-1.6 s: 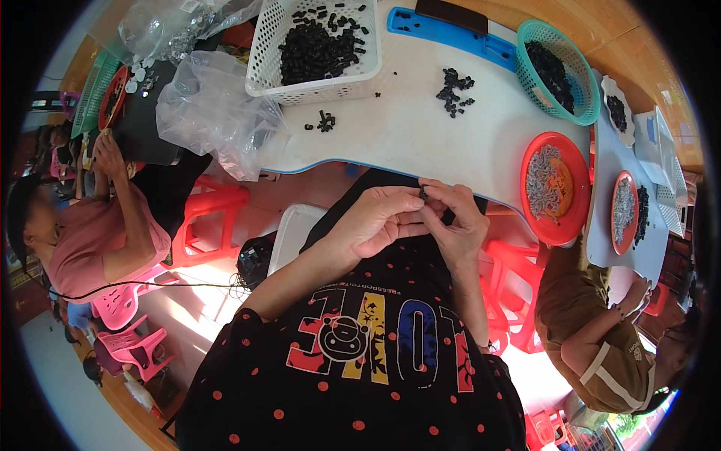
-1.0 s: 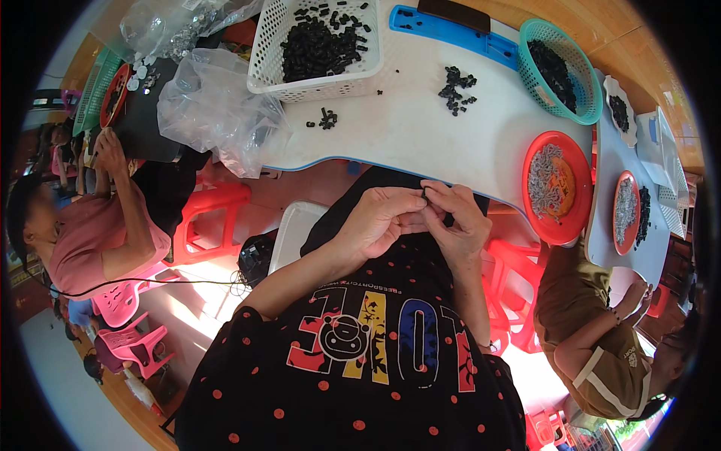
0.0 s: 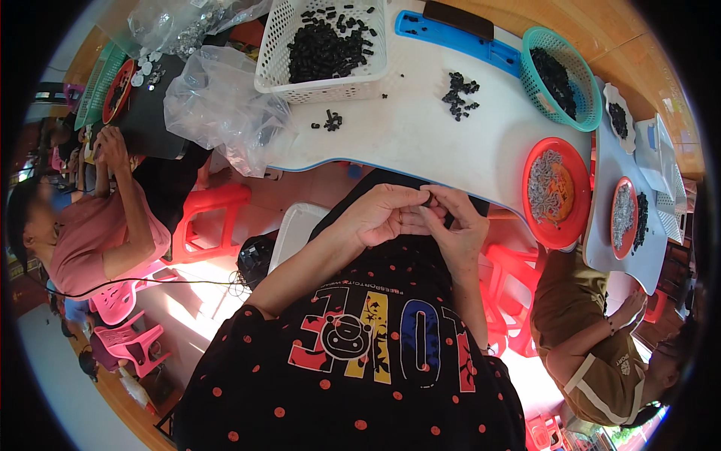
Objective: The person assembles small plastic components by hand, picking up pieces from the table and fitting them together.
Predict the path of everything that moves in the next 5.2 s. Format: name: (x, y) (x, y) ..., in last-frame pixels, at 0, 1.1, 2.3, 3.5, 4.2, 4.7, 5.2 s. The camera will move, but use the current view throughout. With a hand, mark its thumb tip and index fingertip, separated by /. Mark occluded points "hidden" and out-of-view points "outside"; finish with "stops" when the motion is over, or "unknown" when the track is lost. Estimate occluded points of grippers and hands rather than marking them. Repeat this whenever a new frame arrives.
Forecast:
small black plastic housing: hidden hidden (474, 98) (432, 185) (428, 184) (428, 184) (453, 181)
tiny metal spring: hidden hidden hidden hidden (555, 224) (540, 211) (514, 191)
left hand: (419, 191)/(434, 197) (337, 84)/(323, 59) (406, 167)/(410, 161) (424, 181)/(430, 176) (419, 180)/(427, 177) (419, 182)/(425, 177) (442, 180)/(452, 174)
right hand: (422, 206)/(430, 187) (478, 102)/(481, 93) (474, 107)/(475, 96) (555, 226)/(559, 224) (557, 228)/(560, 227) (560, 222)/(562, 221) (521, 201)/(519, 191)

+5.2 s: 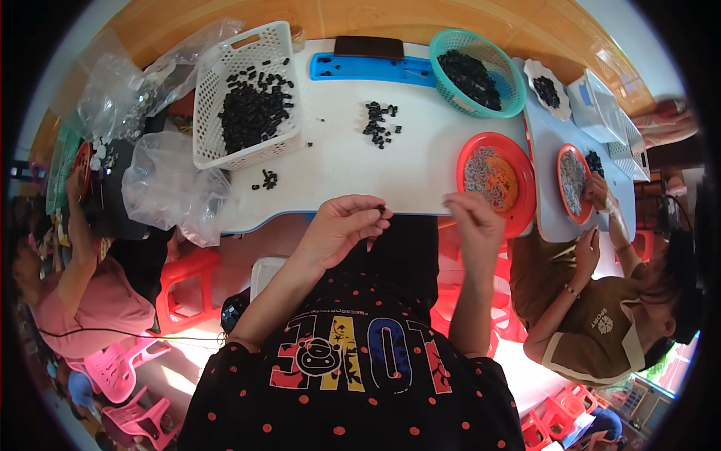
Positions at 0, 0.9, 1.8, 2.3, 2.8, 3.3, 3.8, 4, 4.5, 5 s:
small black plastic housing: (382, 210) (350, 201) (349, 199) (350, 203) (348, 203) (341, 212) (343, 216) (342, 212) (343, 217) (327, 191)
black plastic insert with white tip: hidden (401, 141) (357, 203) (355, 206) (351, 206) hidden hidden hidden hidden hidden
left hand: (371, 211)/(380, 203) (343, 207)/(346, 196) (341, 207)/(345, 194) (342, 210)/(345, 196) (340, 209)/(344, 195) (339, 214)/(341, 192) (341, 218)/(345, 189) (340, 215)/(343, 189) (340, 222)/(348, 186) (318, 197)/(320, 180)
right hand: (453, 208)/(448, 199) (401, 149)/(401, 140) (367, 201)/(358, 198) (361, 204)/(355, 200) (356, 205)/(354, 199) (349, 219)/(345, 212) (352, 220)/(348, 217) (348, 217)/(346, 215) (350, 224)/(354, 225) (372, 198)/(364, 187)

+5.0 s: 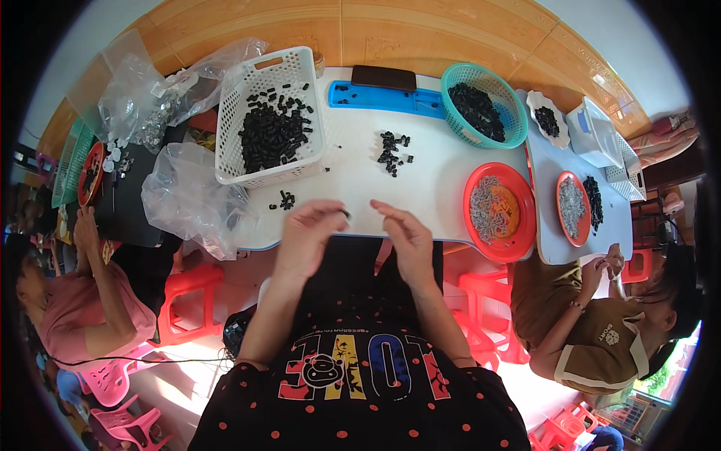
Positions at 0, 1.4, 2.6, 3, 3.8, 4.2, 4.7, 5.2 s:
left hand: (337, 219)/(339, 203) (349, 215)/(354, 206) (381, 231)/(383, 220) (373, 236)/(376, 226) (368, 238)/(373, 228) (367, 235)/(371, 226) stops
right hand: (386, 222)/(379, 212) (385, 173)/(387, 168) (387, 215)/(389, 208) (506, 212)/(510, 209) (494, 217)/(496, 214) (498, 218)/(500, 214) (499, 221)/(501, 217) (493, 224)/(494, 218)

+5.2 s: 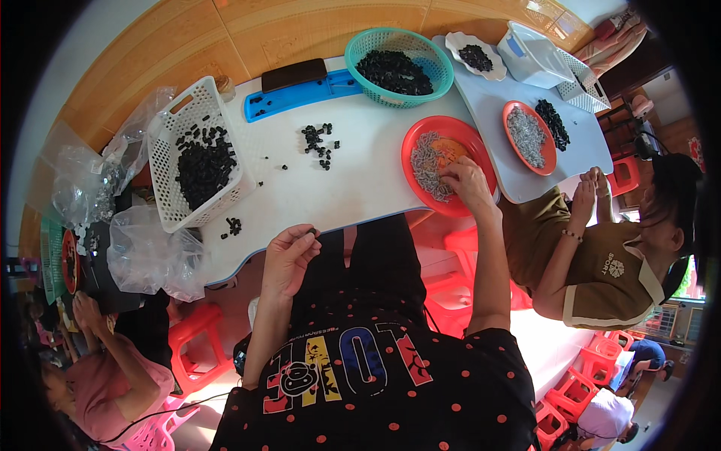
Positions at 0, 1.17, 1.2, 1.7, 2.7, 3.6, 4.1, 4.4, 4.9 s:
small black plastic housing: (314, 232) (314, 219) (313, 219) (302, 222) (281, 219) (286, 226) (288, 227) (295, 231) (308, 243)
black plastic insert with white tip: hidden hidden hidden hidden (298, 165) (296, 218) (297, 227) (300, 235) hidden
tiny metal spring: (440, 176) (322, 206) (319, 208) (314, 218) hidden hidden hidden hidden hidden
left hand: (307, 236)/(309, 228) (307, 228)/(308, 215) (307, 228)/(308, 215) (295, 227)/(298, 213) (278, 228)/(279, 215) (283, 235)/(282, 222) (284, 235)/(285, 220) (291, 239)/(293, 226) (299, 243)/(300, 219)
right hand: (446, 181)/(446, 174) (331, 208)/(324, 202) (329, 210)/(322, 202) (319, 215)/(314, 207) (304, 172)/(297, 164) (300, 221)/(294, 211) (298, 234)/(296, 225) (301, 247)/(300, 234) (306, 251)/(303, 239)

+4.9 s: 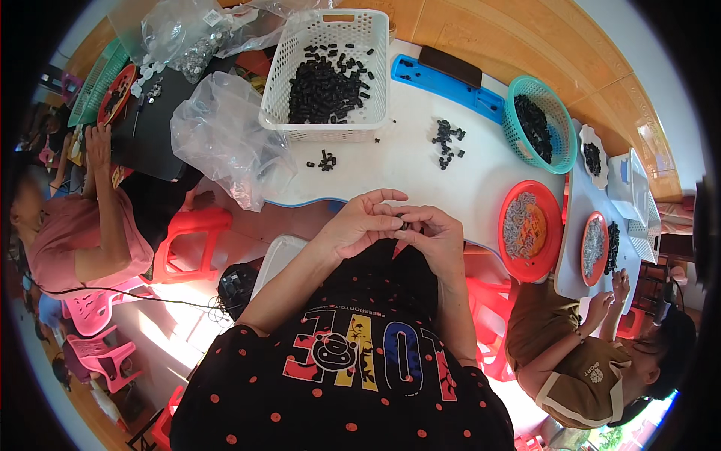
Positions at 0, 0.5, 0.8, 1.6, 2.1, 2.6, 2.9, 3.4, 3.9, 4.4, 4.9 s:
black plastic insert with white tip: hidden hidden hidden (400, 230) (406, 218) (403, 216) (404, 215) (400, 215) hidden hidden hidden
left hand: (397, 220)/(405, 197) (393, 222)/(402, 203) (389, 224)/(403, 207) (388, 223)/(397, 214) (388, 216)/(392, 206) (391, 217)/(394, 206) (391, 217)/(395, 205) (390, 216)/(393, 205) (392, 224)/(394, 206) (399, 226)/(398, 201) (408, 229)/(402, 205)
right hand: (399, 231)/(403, 218) (395, 228)/(399, 223) (392, 229)/(395, 219) (396, 232)/(402, 222) (410, 222)/(409, 213) (409, 219)/(408, 212) (409, 219)/(408, 212) (402, 222)/(407, 216) (402, 231)/(402, 224) (407, 233)/(411, 229) (415, 237)/(421, 234)

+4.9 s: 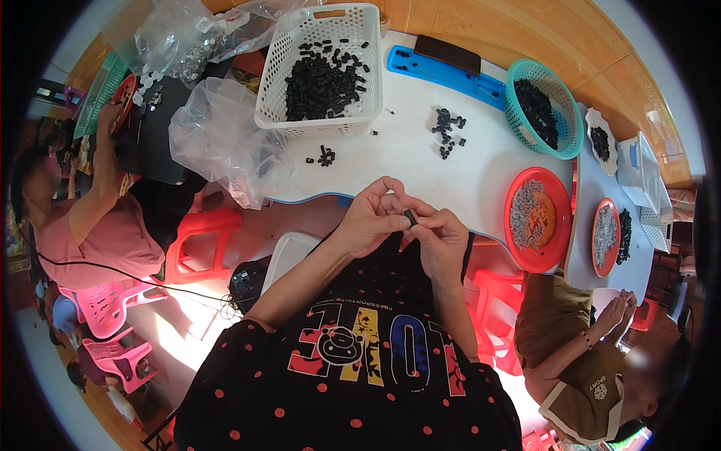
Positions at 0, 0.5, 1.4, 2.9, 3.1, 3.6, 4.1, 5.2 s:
small black plastic housing: (410, 218) (420, 223) (418, 226) (421, 237) (424, 240) (438, 218) (421, 223) hidden
left hand: (406, 221)/(399, 197) (415, 227)/(416, 212) (411, 226)/(418, 216) (415, 234)/(424, 211) (416, 238)/(425, 214) (423, 218)/(433, 211) (415, 212)/(423, 205) (346, 133)/(334, 95)
right hand: (413, 229)/(420, 226) (426, 232)/(433, 227) (413, 237)/(425, 231) (415, 251)/(424, 236) (415, 254)/(426, 242) (429, 229)/(440, 223) (426, 239)/(447, 200) (592, 345)/(563, 340)

